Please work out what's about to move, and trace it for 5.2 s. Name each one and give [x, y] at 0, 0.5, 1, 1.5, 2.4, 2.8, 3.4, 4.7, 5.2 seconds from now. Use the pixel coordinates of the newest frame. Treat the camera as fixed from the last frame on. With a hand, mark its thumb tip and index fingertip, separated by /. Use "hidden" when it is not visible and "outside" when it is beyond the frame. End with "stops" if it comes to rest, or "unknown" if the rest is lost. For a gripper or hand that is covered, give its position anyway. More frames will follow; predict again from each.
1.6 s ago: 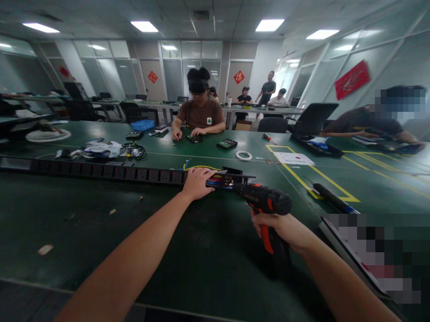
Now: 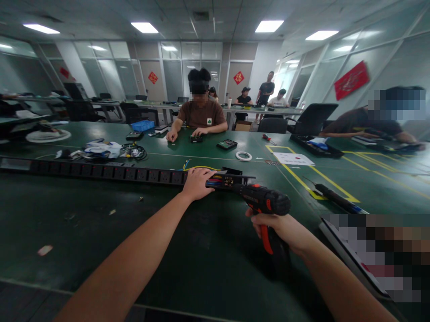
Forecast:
right hand: [252, 219]/[248, 217] [253, 221]/[254, 221] [252, 220]/[254, 222] [252, 220]/[255, 222] [252, 221]/[254, 223] [252, 220]/[249, 217] [251, 219]/[250, 219] [251, 220]/[254, 222] [251, 220]/[255, 223]

